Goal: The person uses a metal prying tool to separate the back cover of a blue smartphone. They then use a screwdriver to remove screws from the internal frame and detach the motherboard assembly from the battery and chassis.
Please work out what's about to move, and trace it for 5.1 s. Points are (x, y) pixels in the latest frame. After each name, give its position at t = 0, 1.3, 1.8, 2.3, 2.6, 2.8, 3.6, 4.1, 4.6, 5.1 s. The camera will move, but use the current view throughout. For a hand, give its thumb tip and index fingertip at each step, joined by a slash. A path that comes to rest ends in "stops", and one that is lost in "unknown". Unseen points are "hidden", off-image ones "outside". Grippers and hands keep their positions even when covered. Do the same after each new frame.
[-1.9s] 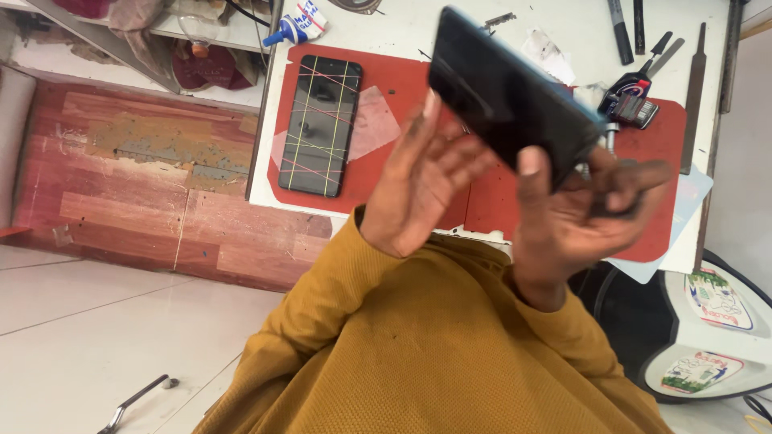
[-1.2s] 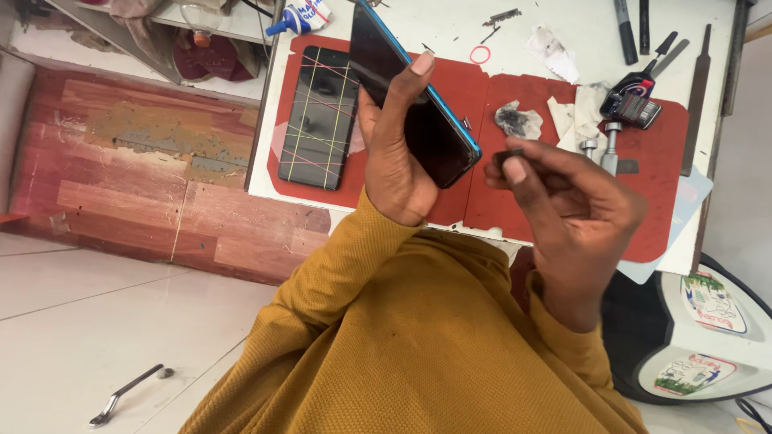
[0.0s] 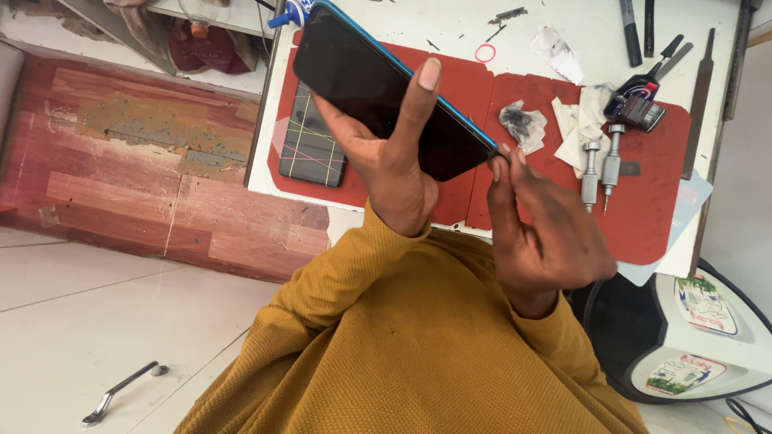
blue smartphone body: (392, 94) (374, 89) (382, 94) (382, 104) (393, 103) (393, 101) (401, 111) (407, 109) (426, 116) (421, 117)
blue phone back cover: (408, 75) (398, 71) (407, 70) (410, 86) (416, 69) (418, 70) (442, 86) (448, 90) (461, 104) (463, 99)
small flat metal prying tool: (497, 154) (509, 145) (486, 145) (474, 148) (477, 152) (479, 154) hidden hidden (487, 137) (479, 137)
left hand: (435, 87)/(336, 44) (435, 87)/(298, 42) (436, 94)/(319, 54) (426, 96)/(354, 69) (432, 97)/(355, 60) (429, 94)/(356, 55) (438, 110)/(388, 79) (440, 101)/(401, 70) (442, 104)/(408, 65) (449, 107)/(409, 76)
right hand: (501, 161)/(517, 159) (513, 150)/(529, 127) (489, 151)/(501, 137) (476, 153)/(481, 142) (488, 174)/(496, 166) (490, 160)/(501, 147) (467, 141)/(474, 140) (467, 151)/(479, 141) (488, 138)/(502, 127) (483, 142)/(496, 135)

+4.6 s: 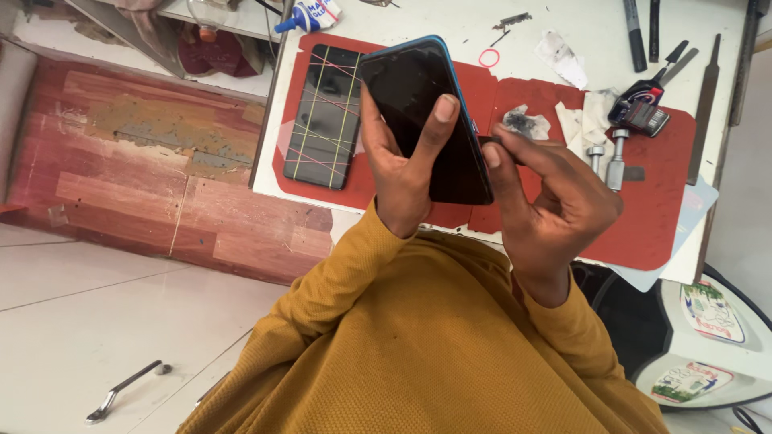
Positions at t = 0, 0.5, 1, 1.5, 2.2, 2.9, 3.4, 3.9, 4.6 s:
blue smartphone body: (427, 121) (423, 121) (423, 127) (458, 132) (416, 130) (449, 111) (437, 109) (441, 113) (433, 107)
blue phone back cover: (462, 108) (464, 104) (458, 112) (483, 130) (416, 130) (472, 105) (465, 104) (476, 107) (442, 95)
small flat metal prying tool: (487, 141) (480, 141) (471, 145) (477, 171) (485, 203) (493, 180) hidden hidden hidden
left hand: (443, 108)/(410, 70) (450, 112)/(411, 81) (449, 120)/(409, 76) (457, 104)/(447, 88) (414, 78)/(450, 116) (434, 80)/(427, 60) (430, 79)/(411, 49) (490, 131)/(410, 63) (456, 111)/(407, 66)
right hand: (489, 143)/(503, 132) (484, 146)/(497, 140) (479, 153)/(489, 142) (485, 224)/(500, 223) (498, 199)/(499, 185) (499, 191)/(497, 175) (492, 187)/(483, 173) (496, 193)/(484, 179) (467, 194)/(470, 171)

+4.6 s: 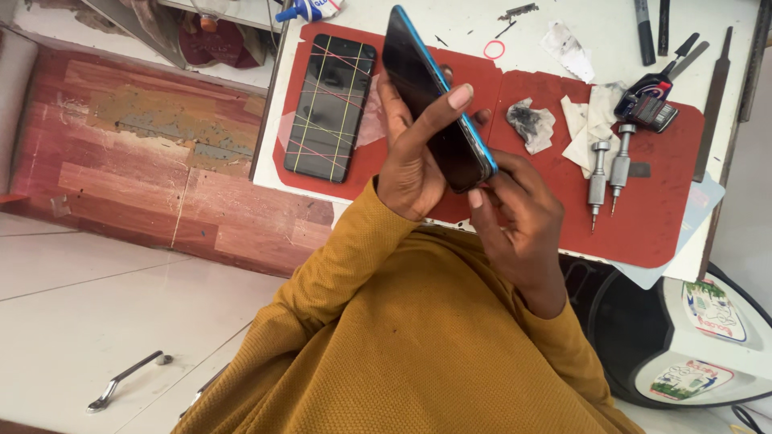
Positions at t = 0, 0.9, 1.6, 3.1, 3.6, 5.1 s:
blue smartphone body: (437, 99) (446, 108) (466, 135) (421, 120) (452, 133) (453, 123)
blue phone back cover: (446, 87) (449, 93) (466, 125) (421, 115) (468, 130) (477, 100)
small flat metal prying tool: hidden hidden hidden (515, 157) (491, 101) hidden
left hand: (460, 103)/(411, 56) (450, 89)/(480, 78) (489, 170)/(501, 151) (486, 184)/(354, 42) (499, 206)/(397, 37) (501, 164)/(399, 62)
right hand: (471, 189)/(473, 165) (479, 171)/(492, 138) (541, 177)/(537, 155) (519, 167)/(526, 145) (498, 108)/(504, 89) (477, 126)/(488, 126)

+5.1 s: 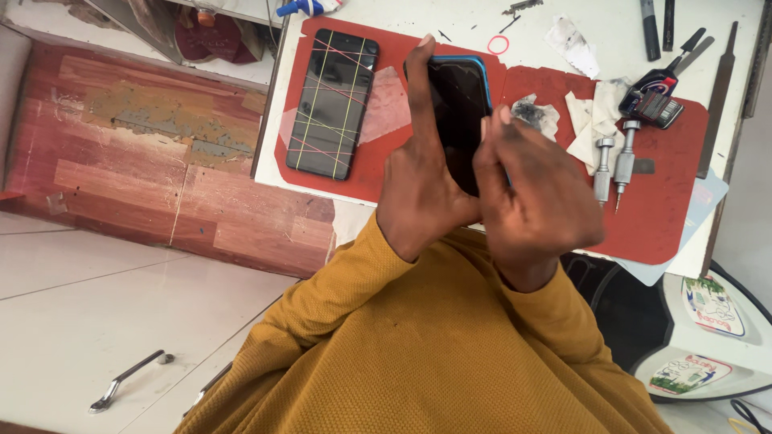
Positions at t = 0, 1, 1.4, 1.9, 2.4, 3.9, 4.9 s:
blue smartphone body: (462, 121) (467, 133) (470, 134) (480, 130) (492, 133) (475, 142) (474, 149)
blue phone back cover: (487, 96) (495, 131) (495, 98) (514, 81) (535, 94) (495, 134) (505, 145)
left hand: (510, 162)/(408, 58) (513, 191)/(416, 57) (521, 192)/(424, 58) (525, 170)/(444, 65) (530, 199)/(470, 57) (503, 216)/(439, 51) (482, 223)/(460, 41)
right hand: (488, 124)/(499, 123) (518, 103)/(532, 76) (512, 109)/(523, 102) (511, 109)/(512, 118) (536, 112)/(553, 101) (517, 240)/(493, 154) (512, 232)/(496, 151)

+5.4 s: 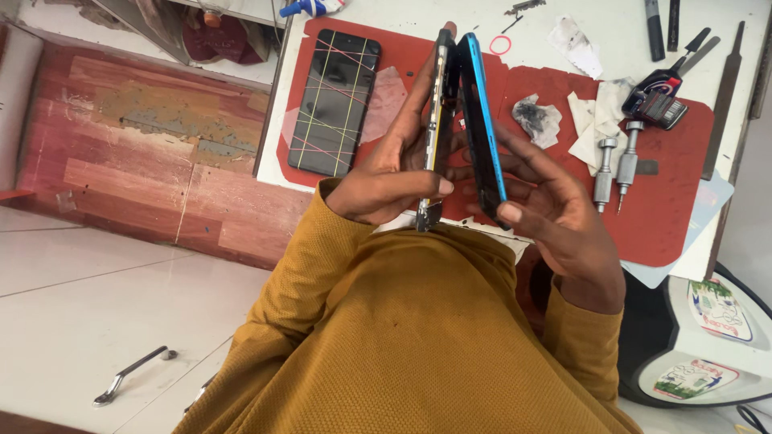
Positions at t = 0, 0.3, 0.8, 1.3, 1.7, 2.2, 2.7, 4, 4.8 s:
blue smartphone body: (437, 130) (433, 131) (418, 145) (472, 134) (460, 143) (462, 143) (467, 143) (448, 140) (439, 170)
blue phone back cover: (485, 130) (474, 123) (455, 128) (438, 135) (419, 145) (423, 142) (428, 133) (453, 139) (477, 147)
left hand: (440, 189)/(435, 55) (453, 171)/(435, 59) (398, 92)/(452, 73) (372, 92)/(419, 38) (414, 121)/(393, 77) (389, 86)/(474, 54) (401, 93)/(444, 62) (409, 102)/(437, 60) (423, 113)/(468, 73)
right hand: (505, 208)/(497, 134) (483, 215)/(487, 133) (430, 203)/(495, 118) (420, 218)/(469, 145) (388, 267)/(432, 173) (399, 259)/(428, 186) (406, 253)/(449, 161) (419, 194)/(467, 112) (495, 118)/(519, 70)

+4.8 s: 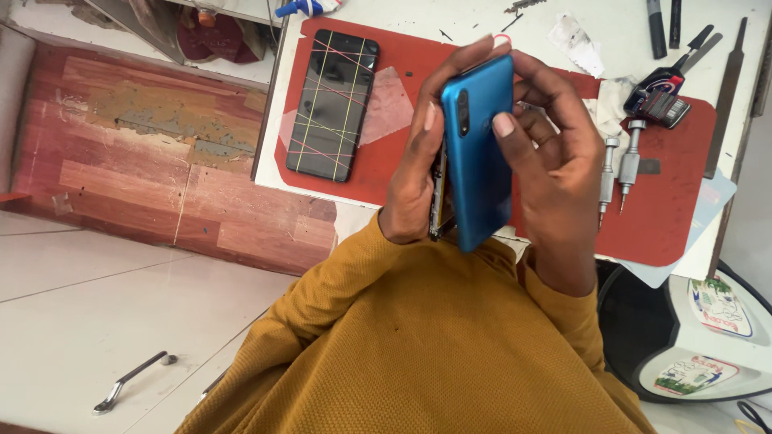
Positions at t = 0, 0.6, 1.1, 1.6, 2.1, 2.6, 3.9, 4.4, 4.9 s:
blue smartphone body: (442, 175) (434, 199) (436, 203) (455, 212) (462, 83) hidden hidden hidden (481, 195)
blue phone back cover: (480, 151) (482, 158) (482, 161) (501, 168) (475, 176) (464, 171) (457, 177) (454, 177) (446, 179)
left hand: (424, 117)/(470, 74) (450, 149)/(483, 125) (439, 142)/(477, 121) (476, 154)/(511, 136) (413, 91)/(461, 81) (423, 90)/(459, 78) (418, 88)/(464, 76) (418, 92)/(466, 80) (413, 89)/(482, 91)
right hand: (499, 121)/(522, 71) (493, 147)/(511, 85) (488, 153)/(510, 90) (516, 144)/(540, 110) (502, 154)/(504, 121) (485, 157)/(480, 128) (485, 129)/(481, 115) (473, 134)/(481, 123) (488, 141)/(484, 136)

